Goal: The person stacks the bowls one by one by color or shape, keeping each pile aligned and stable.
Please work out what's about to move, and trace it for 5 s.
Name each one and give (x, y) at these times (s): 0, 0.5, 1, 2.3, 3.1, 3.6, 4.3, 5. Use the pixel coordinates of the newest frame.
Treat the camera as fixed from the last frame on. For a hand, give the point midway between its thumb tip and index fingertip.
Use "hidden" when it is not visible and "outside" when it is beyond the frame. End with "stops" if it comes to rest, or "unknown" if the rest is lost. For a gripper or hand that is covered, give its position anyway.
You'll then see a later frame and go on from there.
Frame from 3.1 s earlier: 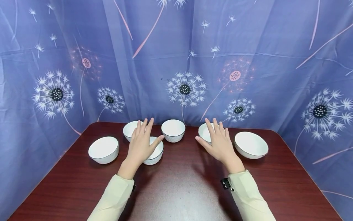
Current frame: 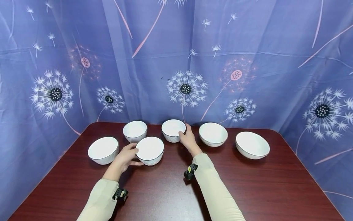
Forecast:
white bowl with dark rim: (173, 131) (173, 131) (173, 131) (174, 130) (178, 133) (180, 138) (180, 146) (179, 151)
right hand: (185, 127) (186, 128) (187, 128) (188, 126) (192, 128) (193, 133) (194, 141) (192, 145)

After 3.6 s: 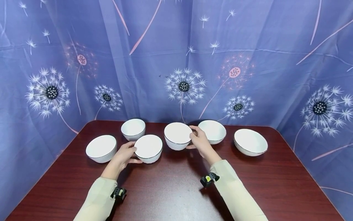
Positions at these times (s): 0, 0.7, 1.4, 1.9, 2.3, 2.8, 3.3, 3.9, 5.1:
white bowl with dark rim: (178, 136) (178, 144) (178, 148) (177, 149) (178, 149) (177, 150) (180, 156) stops
white bowl with dark rim: (148, 149) (148, 149) (148, 149) (148, 149) (148, 148) (146, 145) (147, 139) (154, 133) (174, 139)
left hand: (139, 146) (139, 146) (139, 146) (139, 146) (139, 146) (137, 143) (137, 136) (145, 129) (165, 132)
right hand: (192, 131) (193, 139) (191, 143) (190, 144) (190, 144) (190, 143) (188, 144) (186, 148) (186, 148)

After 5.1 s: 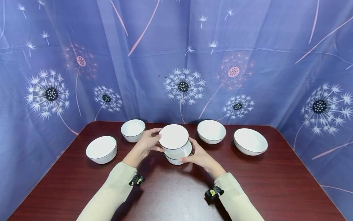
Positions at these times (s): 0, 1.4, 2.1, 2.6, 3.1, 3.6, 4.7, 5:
white bowl with dark rim: (174, 139) (179, 145) (176, 145) (179, 148) stops
left hand: (164, 133) (169, 138) (166, 140) (153, 140) (121, 131) (94, 135) (91, 149) (92, 149)

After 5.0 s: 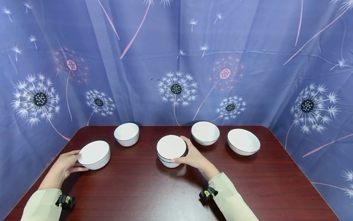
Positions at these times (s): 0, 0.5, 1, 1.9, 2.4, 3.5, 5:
white bowl with dark rim: (94, 155) (96, 151) (106, 144) (139, 133) (159, 132) (168, 141) (171, 146)
left hand: (84, 154) (85, 150) (96, 141) (130, 127) (150, 126) (160, 132) (162, 139)

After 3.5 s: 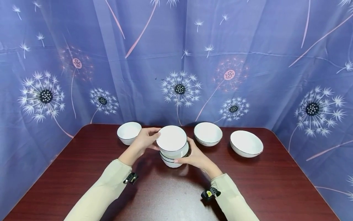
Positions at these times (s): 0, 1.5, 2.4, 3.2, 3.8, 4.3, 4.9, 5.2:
white bowl with dark rim: (172, 141) (174, 145) stops
left hand: (163, 132) (165, 138) (162, 138) (134, 126) (116, 127) (120, 133) (120, 136) (120, 136)

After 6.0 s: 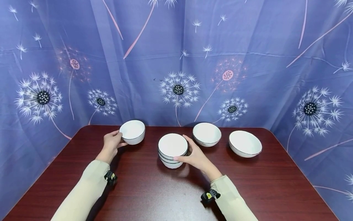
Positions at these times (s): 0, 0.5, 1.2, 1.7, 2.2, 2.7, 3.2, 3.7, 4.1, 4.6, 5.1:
white bowl with dark rim: (132, 132) (140, 130) (150, 127) (160, 128) (168, 131) (172, 138) (174, 141) stops
left hand: (122, 133) (130, 129) (140, 124) (148, 124) (158, 126) (162, 130) (165, 133) (165, 134) stops

